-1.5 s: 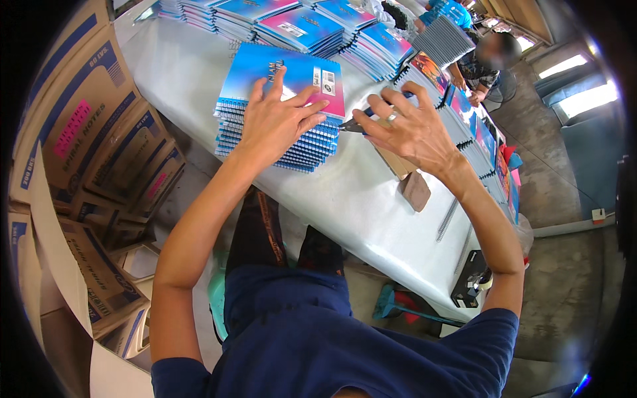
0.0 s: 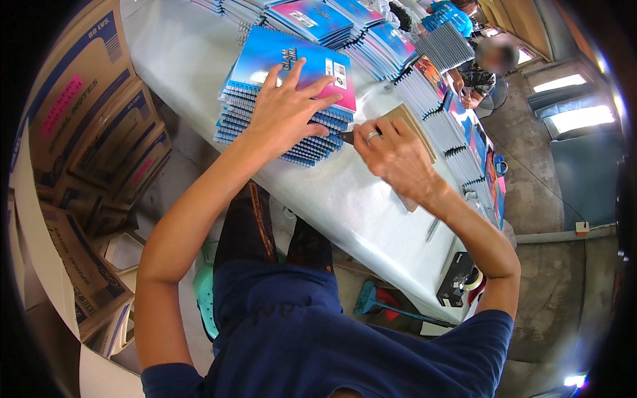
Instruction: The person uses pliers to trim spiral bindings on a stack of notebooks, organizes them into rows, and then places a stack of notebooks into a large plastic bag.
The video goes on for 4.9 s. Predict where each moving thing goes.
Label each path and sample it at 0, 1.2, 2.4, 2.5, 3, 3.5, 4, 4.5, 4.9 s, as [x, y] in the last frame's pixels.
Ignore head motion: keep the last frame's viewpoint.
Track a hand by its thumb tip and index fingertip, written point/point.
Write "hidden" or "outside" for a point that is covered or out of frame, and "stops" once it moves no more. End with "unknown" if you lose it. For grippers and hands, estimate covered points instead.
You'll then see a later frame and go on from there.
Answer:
blue-handled pliers: [366, 136] [364, 143] [354, 149] [354, 151] [352, 153] [350, 154] [347, 148] [347, 159] [347, 151]
left hand: [322, 131]/[337, 95] [317, 143]/[340, 103] [309, 151]/[341, 108] [310, 151]/[342, 109] [307, 156]/[340, 111] [307, 154]/[341, 112] stops
right hand: [376, 151]/[365, 136] [371, 154]/[357, 144] [359, 160]/[344, 149] [359, 163]/[348, 152] [358, 163]/[345, 152] [360, 165]/[344, 150] [352, 164]/[339, 156] [356, 167]/[346, 154] [353, 164]/[339, 155]

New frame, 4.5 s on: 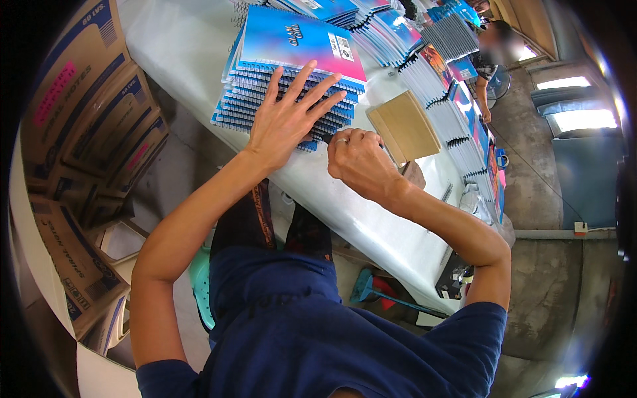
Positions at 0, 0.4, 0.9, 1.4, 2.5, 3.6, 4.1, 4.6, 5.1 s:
stack of blue and pink spiral notebooks: [292, 69] [292, 69] [292, 69] [292, 69] [292, 69] [295, 95] [304, 100] [278, 74] [298, 92]
blue-handled pliers: [353, 146] [354, 138] [352, 141] [344, 147] [353, 164] [389, 190] [389, 190] [389, 190] [379, 182]
right hand: [361, 155]/[352, 141] [358, 152]/[344, 142] [353, 154]/[347, 147] [352, 156]/[340, 148] [354, 181]/[354, 166] [324, 166]/[288, 156] [263, 179]/[277, 136] [275, 137]/[292, 100] [365, 184]/[374, 173]

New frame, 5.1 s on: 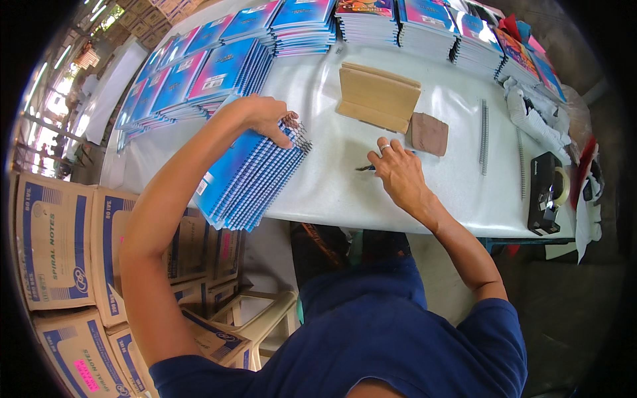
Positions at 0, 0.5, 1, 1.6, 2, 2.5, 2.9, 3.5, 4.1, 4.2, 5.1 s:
blue-handled pliers: [384, 168] [361, 147] [290, 163] [290, 164] [289, 157] [294, 163] [301, 167] [307, 167] [309, 175] stops
left hand: [287, 154]/[279, 126] [280, 157]/[287, 119] [284, 132]/[314, 107] [280, 133]/[314, 106] [283, 133]/[317, 106] [285, 137]/[322, 109] [289, 136]/[326, 109] [297, 140]/[317, 134] [301, 144]/[311, 143] [301, 145]/[311, 143] [299, 149]/[311, 142]
right hand: [383, 174]/[383, 158] [347, 156]/[343, 156] [300, 139]/[268, 183] [301, 141]/[269, 184] [302, 139]/[272, 182] [304, 143]/[275, 183] [313, 147]/[283, 186] [319, 148]/[286, 185] [317, 152]/[293, 190] stops

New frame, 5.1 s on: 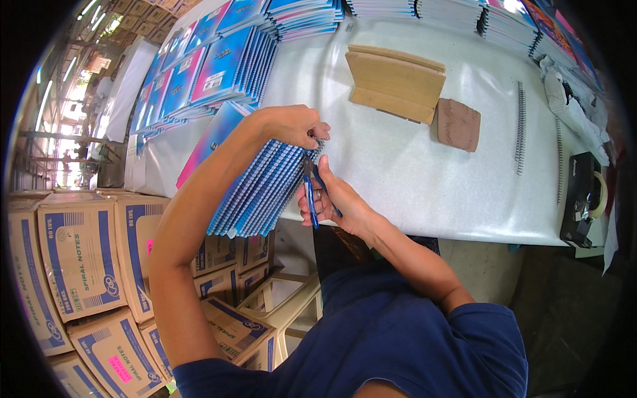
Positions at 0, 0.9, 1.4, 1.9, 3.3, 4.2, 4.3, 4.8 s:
blue-handled pliers: [314, 186] [318, 179] [320, 184] [320, 185] [326, 184] [338, 177] [371, 174] [441, 147]
bunch of black spiral wire clippings: hidden hidden hidden hidden hidden hidden [339, 119] [368, 143]
left hand: [308, 147]/[323, 135] [306, 139]/[328, 129] [303, 138]/[326, 123] [303, 141]/[331, 125] [311, 140]/[341, 121] [317, 140]/[339, 123] [321, 140]/[341, 124] [368, 148]/[370, 114]
right hand: [325, 156]/[303, 199] [328, 150]/[313, 192] [329, 151]/[309, 193] [328, 151]/[309, 193] [333, 153]/[314, 191] [342, 151]/[336, 185] [363, 154]/[372, 180] [373, 167]/[382, 131]

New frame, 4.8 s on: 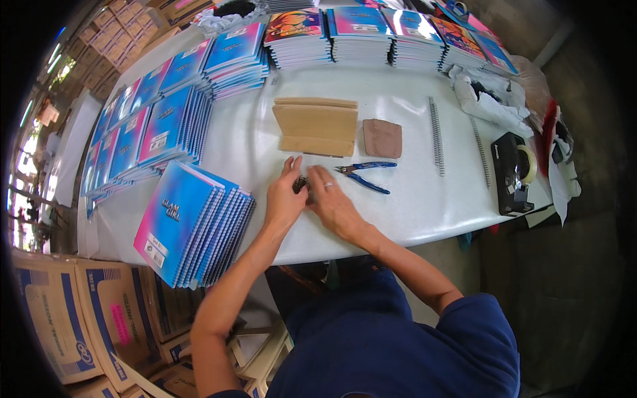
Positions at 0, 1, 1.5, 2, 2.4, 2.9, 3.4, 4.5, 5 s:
stack of blue and pink spiral notebooks: [191, 224] [191, 224] [191, 224] [193, 222] [196, 214] [178, 208] stops
blue-handled pliers: [363, 173] [363, 173] [363, 173] [363, 173] [365, 169] [297, 172] [204, 171] [213, 185] [217, 184]
bunch of black spiral wire clippings: [301, 184] [452, 103] hidden hidden hidden hidden hidden hidden hidden
left hand: [301, 189]/[298, 159] [389, 146]/[377, 107] [222, 294]/[185, 296] [236, 268]/[203, 269] [224, 265]/[194, 271] [177, 253]/[156, 247] [198, 205]/[190, 191] [210, 212]/[190, 187] [213, 216]/[188, 187]
right hand: [309, 205]/[311, 171] [467, 100]/[461, 91] [418, 192]/[417, 167] [453, 100]/[459, 82] [374, 185]/[370, 167] [306, 191]/[281, 175] [214, 175]/[195, 192] [216, 188]/[203, 197] [221, 189]/[209, 199]

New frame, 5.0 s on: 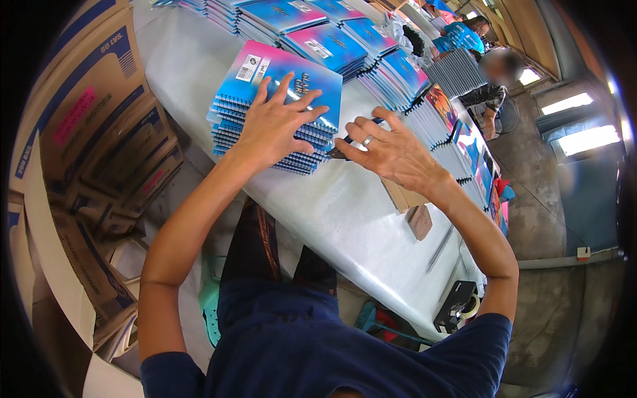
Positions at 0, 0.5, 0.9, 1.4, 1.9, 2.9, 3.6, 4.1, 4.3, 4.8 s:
blue-handled pliers: [354, 140] [354, 145] [355, 152] [352, 154] [346, 161] stops
left hand: [306, 147]/[326, 109] [306, 148]/[325, 110] [306, 154]/[331, 115] [305, 156]/[327, 117] [301, 159]/[327, 117] [298, 164]/[326, 117] unknown
right hand: [364, 150]/[348, 142] [366, 154]/[353, 148] [365, 160]/[349, 150] [364, 167]/[353, 157] [355, 173]/[347, 163] [347, 176]/[345, 174] [348, 169]/[332, 163] [352, 174]/[341, 163] [351, 169]/[334, 162] [349, 178]/[338, 168]

